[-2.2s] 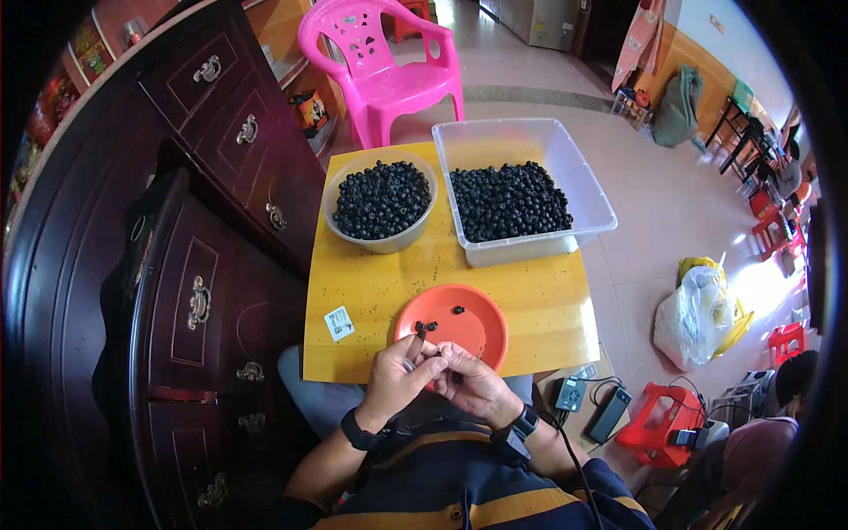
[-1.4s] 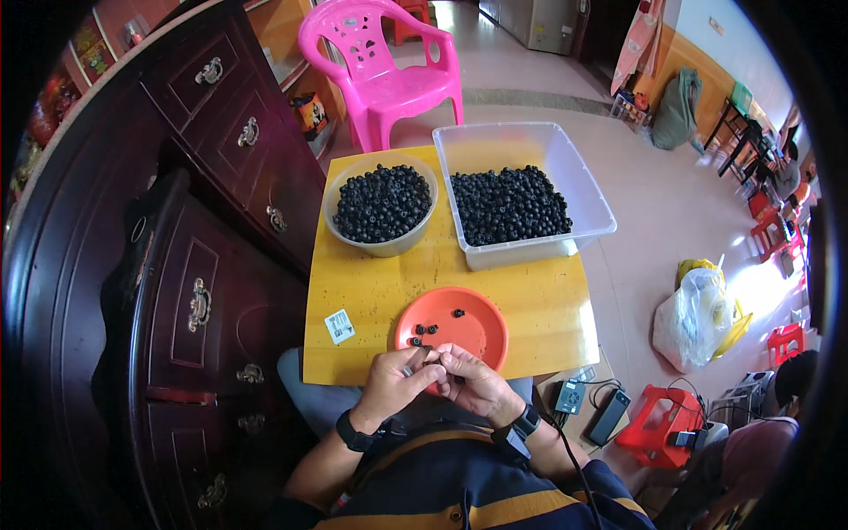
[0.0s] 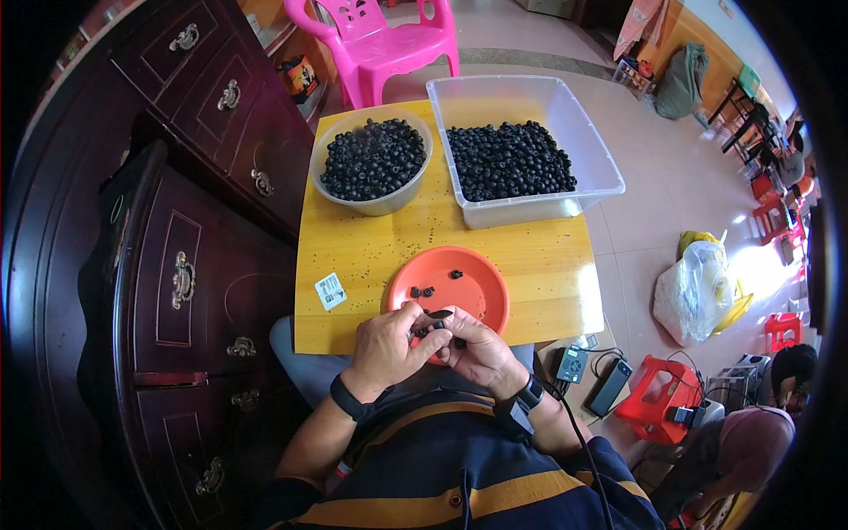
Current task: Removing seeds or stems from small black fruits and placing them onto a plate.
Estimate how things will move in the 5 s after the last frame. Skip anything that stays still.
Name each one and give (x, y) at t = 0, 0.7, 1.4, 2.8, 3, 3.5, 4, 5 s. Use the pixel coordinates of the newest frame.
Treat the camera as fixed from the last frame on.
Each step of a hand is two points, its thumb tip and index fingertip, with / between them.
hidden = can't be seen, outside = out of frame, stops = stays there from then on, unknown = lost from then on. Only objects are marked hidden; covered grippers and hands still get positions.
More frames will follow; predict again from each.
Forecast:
small dark-bladed knife: (435, 317) (421, 314) (404, 251) (445, 331) (431, 326) (406, 314) (424, 320) (424, 314)
small black fruit: (460, 343) (457, 339) (460, 340) hidden hidden hidden (441, 326) (440, 319)
left hand: (449, 334)/(422, 327) (440, 328)/(419, 324) (408, 268)/(396, 244) (441, 336)/(435, 322) (440, 334)/(432, 320) (438, 336)/(435, 328) (440, 337)/(423, 327) (443, 327)/(425, 317)

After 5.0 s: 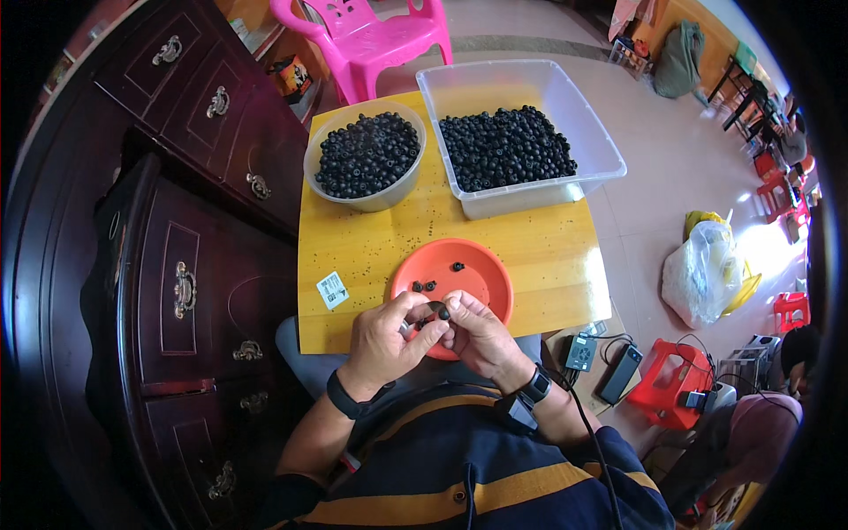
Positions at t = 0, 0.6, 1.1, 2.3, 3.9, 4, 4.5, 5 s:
small dark-bladed knife: (427, 310) (351, 190) (395, 287) (394, 287) (413, 316) (412, 316) (421, 318) (418, 313)
left hand: (446, 322)/(428, 313) (372, 221)/(359, 204) (400, 304)/(389, 295) (401, 302)/(392, 306) (423, 326)/(413, 338) (421, 327)/(413, 339) (429, 329)/(417, 335) (426, 326)/(415, 326)
right hand: (452, 300)/(447, 307) (462, 287)/(461, 272) (439, 293)/(438, 264) (429, 346)/(436, 335) (441, 327)/(457, 310) (435, 329)/(454, 308) (436, 335)/(454, 315) (441, 316)/(456, 311)

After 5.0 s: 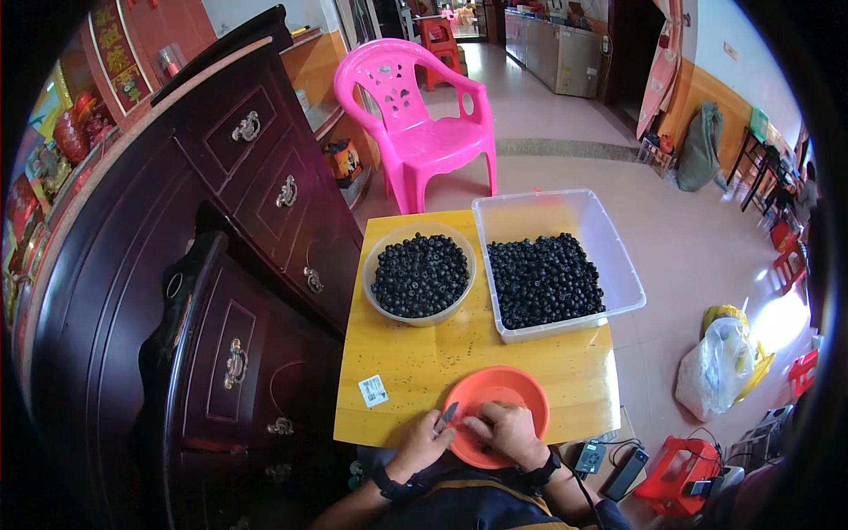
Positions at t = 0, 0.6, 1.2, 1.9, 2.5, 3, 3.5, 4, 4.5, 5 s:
small dark-bladed knife: (447, 416) (433, 410) (479, 427) (472, 430) (442, 443) (443, 456) (445, 449) (461, 438) (459, 438) (462, 427)
small black fruit: hidden hidden hidden hidden hidden (452, 452) (462, 439) (463, 444) (466, 440) hidden
left hand: (452, 429)/(441, 427) (445, 426)/(438, 420) (478, 438)/(477, 420) (462, 439)/(466, 422) (452, 452)/(452, 442) (454, 459)/(448, 450) (457, 455)/(445, 450) (476, 452)/(457, 440) (471, 447)/(456, 438) (457, 428)/(451, 416)
right hand: (468, 422)/(482, 419) (513, 392)/(494, 396) (482, 420)/(465, 415) (481, 417)/(462, 412) (464, 439)/(451, 441) (460, 441)/(452, 447) (474, 427)/(462, 435) (471, 431)/(466, 435) (474, 426)/(469, 431) (475, 422)/(465, 428)

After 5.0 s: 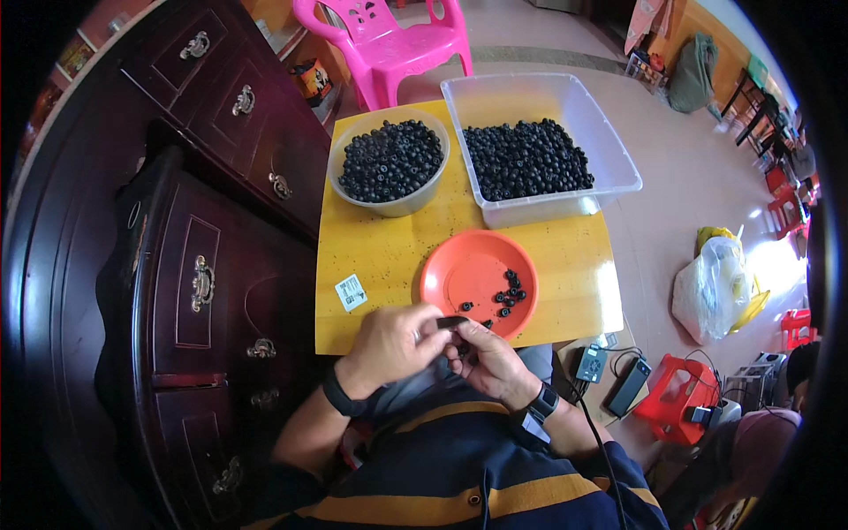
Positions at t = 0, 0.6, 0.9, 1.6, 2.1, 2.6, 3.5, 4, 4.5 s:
small dark-bladed knife: (449, 322) (474, 333) (487, 343) (465, 315) (439, 319) (458, 321) (460, 323) (450, 323) (422, 263)
left hand: (443, 324)/(436, 310) (472, 345)/(470, 323) (475, 345)/(477, 330) (465, 334)/(464, 312) (463, 334)/(466, 330) (473, 343)/(454, 326) (469, 340)/(448, 332) (464, 341)/(450, 333) (420, 282)/(409, 276)
right hand: (464, 318)/(453, 326) (486, 297)/(458, 300) (479, 306)/(464, 309) (478, 312)/(467, 318) (477, 321)/(470, 323) (484, 319)/(473, 319) (474, 326)/(468, 327) (469, 324)/(464, 324) (477, 319)/(461, 321)

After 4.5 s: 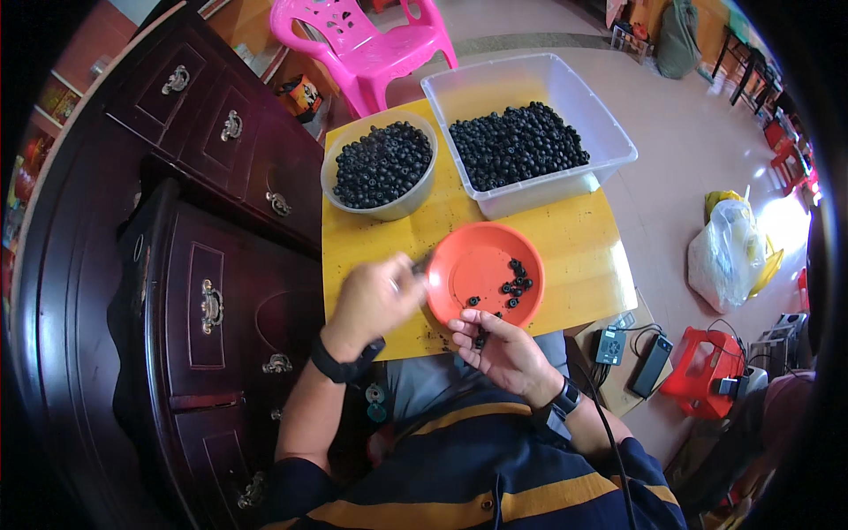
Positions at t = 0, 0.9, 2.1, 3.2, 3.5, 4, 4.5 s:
small dark-bladed knife: (421, 264) (479, 333) (468, 343) (435, 340) (453, 338) (475, 339) (474, 343)
left hand: (422, 283)/(411, 278) (477, 345)/(468, 335) (479, 350)/(473, 333) (464, 349)/(470, 351) (472, 356)/(459, 341) (487, 359)/(464, 343) (482, 356)/(459, 351)
right hand: (485, 313)/(469, 317) (486, 312)/(467, 316) (482, 330)/(463, 337) (485, 339)/(478, 341) (496, 330)/(485, 333) (484, 335)/(478, 335) (481, 336)/(478, 338)

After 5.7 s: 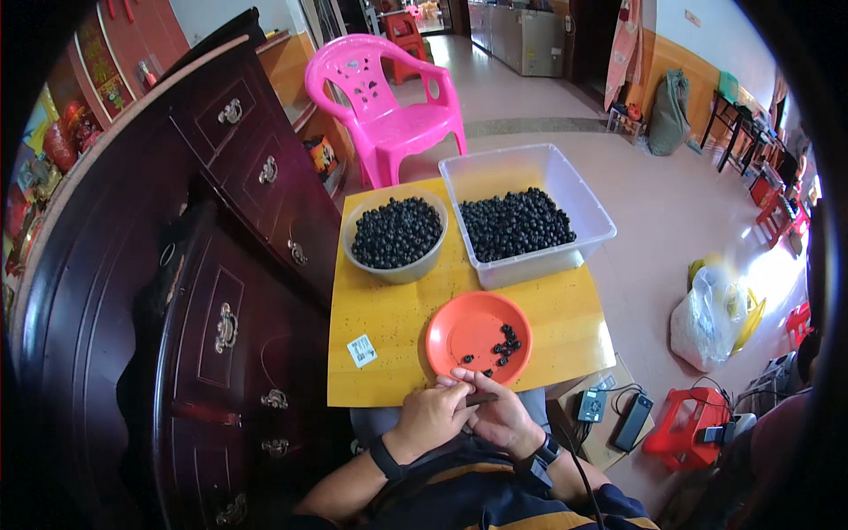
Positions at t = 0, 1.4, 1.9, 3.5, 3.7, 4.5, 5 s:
small dark-bladed knife: (478, 397) (440, 383) (459, 379) (432, 349) (374, 258) (437, 360) (438, 361)
left hand: (474, 407)/(470, 392) (460, 384)/(464, 385) (474, 398)/(454, 381) (423, 361)/(410, 360) (398, 286)/(388, 273) (445, 378)/(435, 361) (445, 378)/(436, 361)
right hand: (479, 372)/(455, 372) (480, 382)/(475, 385) (483, 374)/(475, 380) (480, 397)/(477, 391) (471, 382)/(472, 358) (457, 392)/(460, 368) (456, 397)/(468, 390)

